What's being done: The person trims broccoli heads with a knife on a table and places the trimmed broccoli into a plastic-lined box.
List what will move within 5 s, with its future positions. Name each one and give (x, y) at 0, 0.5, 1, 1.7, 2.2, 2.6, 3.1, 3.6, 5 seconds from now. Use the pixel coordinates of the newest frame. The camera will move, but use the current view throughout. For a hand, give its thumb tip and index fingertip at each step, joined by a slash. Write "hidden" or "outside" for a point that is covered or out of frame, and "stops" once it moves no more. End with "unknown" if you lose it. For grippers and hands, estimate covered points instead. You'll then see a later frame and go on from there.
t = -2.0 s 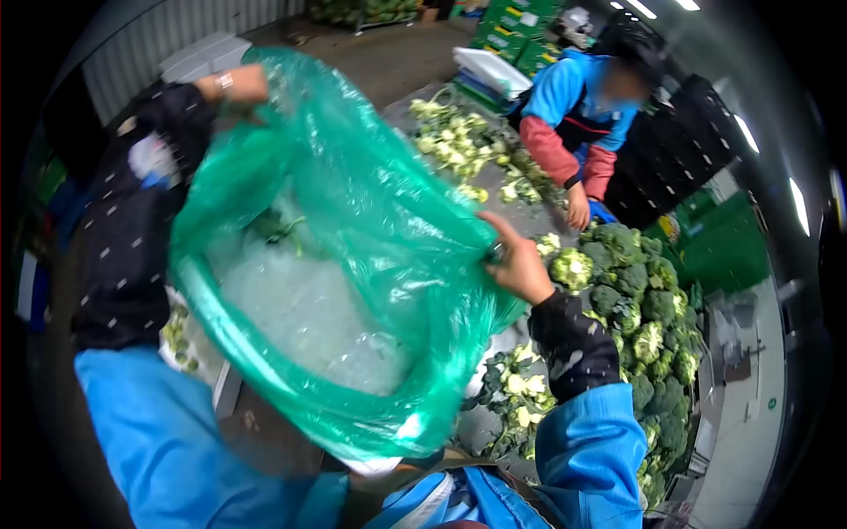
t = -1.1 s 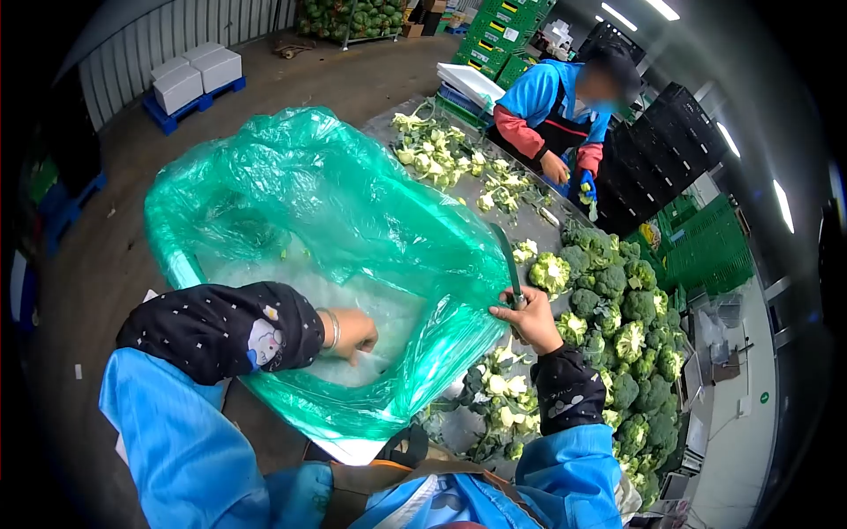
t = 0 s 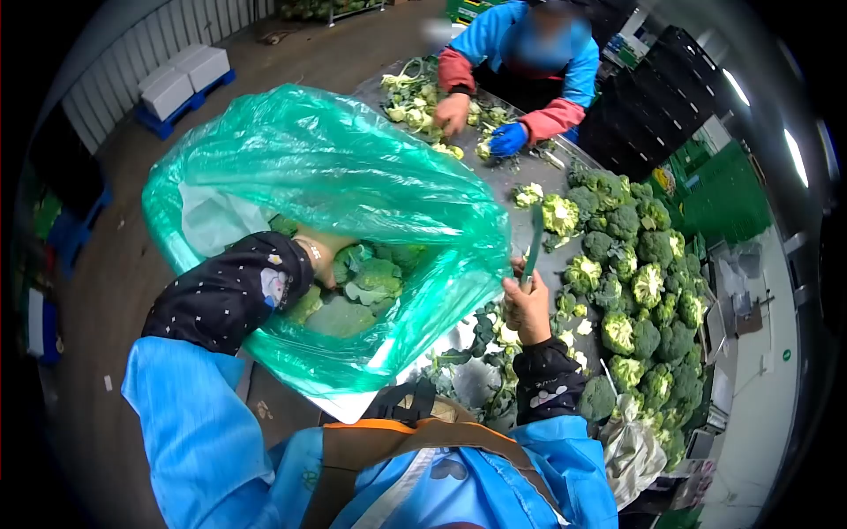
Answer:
curved knife: (533, 249) (548, 342) (552, 380) (537, 348) (535, 394) (521, 382) (519, 375) (546, 388) hidden
green plastic box liner: (331, 231) (297, 234) stops
broccoli head: (337, 251) hidden hidden (239, 436) (491, 367) (491, 376) (496, 374) (479, 386) (475, 372)
left hand: (330, 289)/(350, 241) (436, 251)/(442, 233) (403, 232)/(399, 225) (561, 464)/(486, 352) (518, 386)/(507, 358) (516, 390)/(507, 362) (518, 389)/(508, 361) (502, 405)/(478, 370) (492, 396)/(494, 362)
right hand: (506, 278)/(514, 264) (522, 361)/(524, 359) (529, 403)/(530, 399) (510, 366)/(509, 347) (547, 412)/(548, 402) (533, 406)/(536, 396) (534, 398)/(535, 391) (546, 409)/(547, 396) (537, 413)/(538, 404)

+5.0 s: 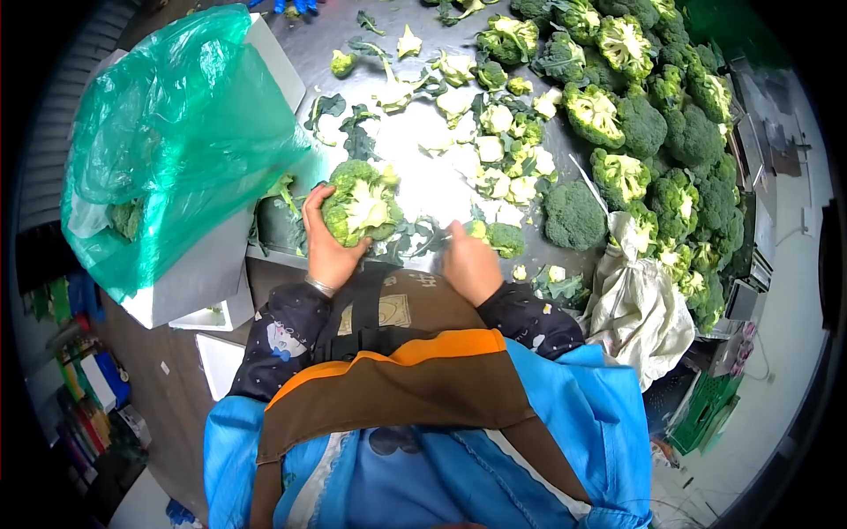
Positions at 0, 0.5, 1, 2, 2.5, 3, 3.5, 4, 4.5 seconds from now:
curved knife: hidden (544, 233) (564, 191) (445, 188) (508, 62) (510, 118) (340, 44) (364, 36) (225, 264)
broccoli head: (361, 204) (355, 141) (355, 141) (311, 192) stops
bunch of broccoli florets: (500, 239) (500, 239) (529, 227) (430, 178) (354, 237) (367, 205) (321, 255) (317, 246) (259, 347)
small round broccoli floret: (343, 63) (343, 63) (343, 63) (343, 63) (343, 63) (343, 63) (341, 66) (359, 122) (276, 260)
dark green broccoli floret: hidden (492, 74) (492, 74) (492, 74) (493, 66) (472, 123) hidden hidden hidden
left hand: (363, 235)/(330, 188) (359, 165)/(328, 119) (432, 180)/(436, 155) (404, 149)/(450, 168) (326, 206)/(375, 205) (332, 173)/(386, 154) (271, 237)/(317, 215) (269, 229)/(319, 191) (232, 355)/(248, 316)
right hand: (456, 248)/(457, 234) (527, 246)/(540, 218) (534, 224)/(548, 207) (434, 222)/(437, 176) (499, 75)/(507, 56) (477, 146)/(489, 119) (334, 53)/(337, 32) (344, 132)/(354, 97) (258, 309)/(244, 280)

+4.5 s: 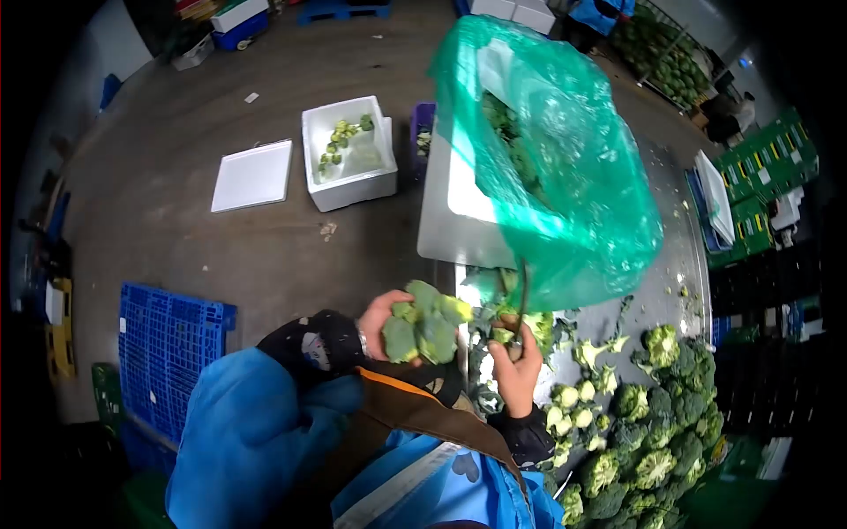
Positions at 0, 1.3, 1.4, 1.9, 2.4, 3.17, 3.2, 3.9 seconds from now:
curved knife: (520, 309) (549, 406) (533, 414) (553, 394) (587, 344) (649, 204) (637, 177) (636, 191)
green plastic box liner: (549, 159) (561, 192) (565, 194) (565, 194) (581, 203) (556, 189) (565, 178) (547, 173)
broccoli head: (527, 325) (527, 325) (527, 325) (536, 350) outside hidden hidden hidden
left hand: (407, 292)/(448, 308) (606, 131)/(611, 146) (541, 147)/(538, 150) (505, 221)/(543, 239) (557, 248)/(588, 248) (589, 78)/(603, 75) (611, 67)/(621, 64) (574, 198)/(603, 169)
right hand: (490, 343)/(503, 322) (515, 381)/(521, 385) (502, 391)/(509, 394) (537, 376)/(529, 382) outside (619, 220)/(613, 205) (610, 193)/(599, 181) (625, 192)/(610, 193)

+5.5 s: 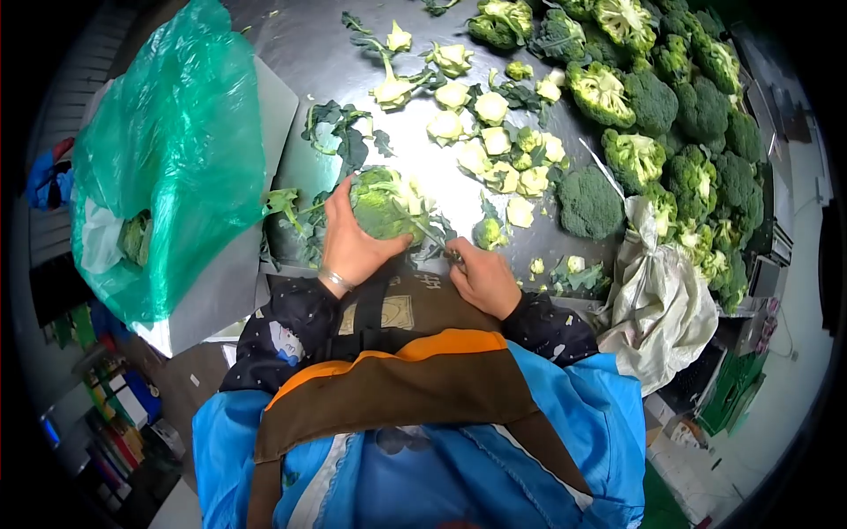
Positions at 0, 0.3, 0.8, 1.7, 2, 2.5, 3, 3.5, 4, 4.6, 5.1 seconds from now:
curved knife: (431, 235) (436, 240) (441, 231) hidden hidden (432, 205) (404, 140) (427, 177) (512, 115) (618, 52) (369, 106)
broccoli head: (384, 205) (386, 206) (395, 209) (389, 223) (373, 222) (356, 222) (358, 225) (362, 208) (720, 136) hidden hidden
left hand: (401, 238)/(348, 176) (402, 237)/(349, 178) (410, 239)/(360, 178) (406, 255)/(345, 192) (384, 245)/(331, 194) (343, 268)/(330, 184) (340, 234)/(342, 167) (336, 207)/(334, 182) (401, 235)/(420, 190) outside (214, 479)/(191, 474)
right hand: (457, 267)/(452, 251) (448, 259)/(447, 244) (456, 252)/(457, 238) (465, 250)/(469, 231) (404, 219)/(422, 176) (426, 220)/(416, 195) (385, 218)/(395, 173) (408, 222)/(415, 182) (733, 169)/(707, 151) (570, 85)/(573, 76) (362, 172)/(365, 157)

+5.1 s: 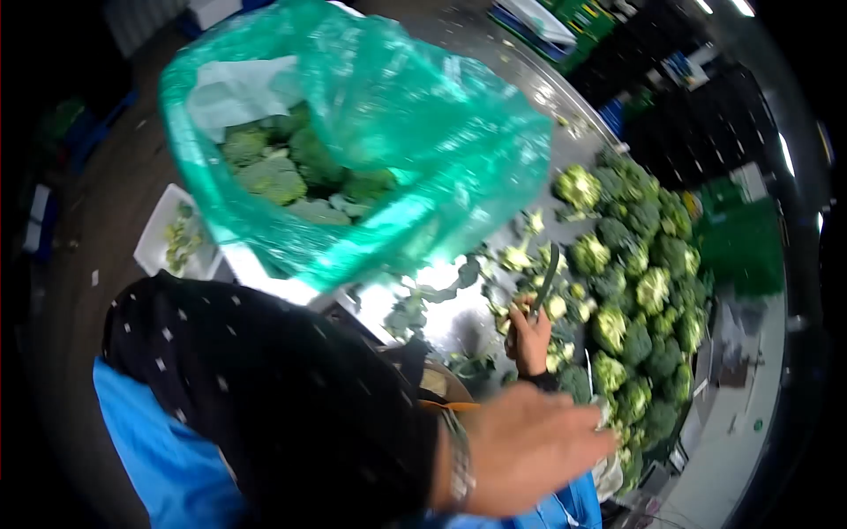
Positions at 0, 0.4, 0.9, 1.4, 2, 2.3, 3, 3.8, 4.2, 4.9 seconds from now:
curved knife: (545, 282) (518, 299) (495, 321) (484, 328) (500, 363) (509, 352) (530, 327) (502, 374) (496, 366) (486, 350)
broccoli head: hidden hidden (334, 127) (289, 271) (499, 328) (501, 326) (479, 333) (475, 315) (490, 330) (480, 331)
left hand: (546, 463)/(581, 444) (325, 161)/(324, 131) (369, 117)/(355, 87) (219, 198)/(255, 206) (487, 351)/(502, 302) (487, 352)/(504, 302) (457, 365)/(465, 301) (466, 330)/(475, 273) (468, 344)/(489, 301) (471, 346)/(469, 302)
right hand: (512, 311)/(515, 303) (486, 322)/(490, 316) (466, 345)/(469, 339) (472, 353)/(481, 339) (504, 389)/(508, 378) (496, 374)/(502, 364) (523, 360)/(529, 350) (498, 388)/(499, 375) (501, 385)/(503, 378) (492, 383)/(505, 366)

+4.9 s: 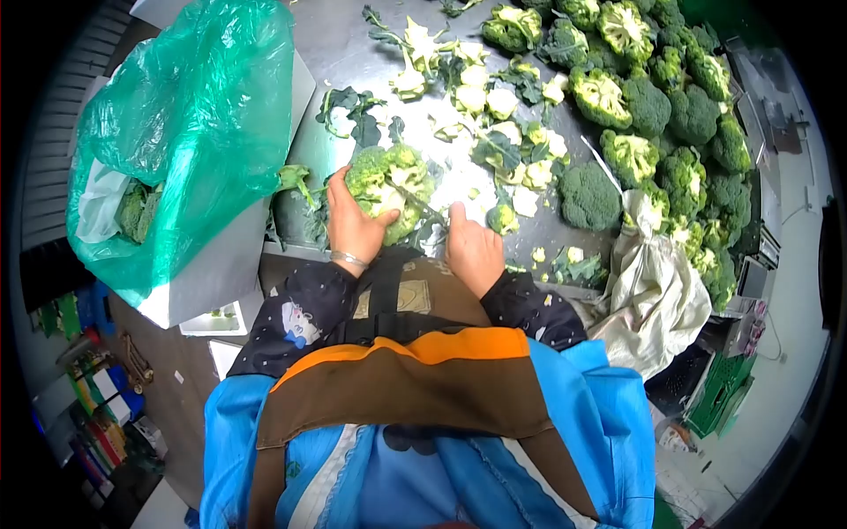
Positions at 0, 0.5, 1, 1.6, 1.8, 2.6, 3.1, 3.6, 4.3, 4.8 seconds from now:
curved knife: (421, 205) (424, 205) (427, 205) hidden hidden (472, 163) (483, 158) (431, 202) (529, 157) hidden
broccoli head: (389, 189) (381, 188) (385, 172) (376, 166) (385, 172) (395, 194) (382, 175) (380, 179) (470, 168) (774, 174)
left hand: (394, 212)/(349, 169) (394, 200)/(336, 173) (387, 201)/(345, 164) (386, 197)/(332, 168) (386, 204)/(339, 173) (387, 205)/(357, 191) (381, 173)/(363, 133) (379, 183)/(355, 150) (428, 193)/(410, 131) (378, 192)/(379, 179)
right hand: (456, 239)/(457, 210) (438, 223)/(444, 207) (448, 241)/(447, 224) (432, 231)/(437, 216) (442, 245)/(446, 227) (454, 171)/(452, 160) (485, 172)/(491, 155) (459, 235)/(460, 223) (519, 178)/(510, 190) (787, 204)/(769, 188)

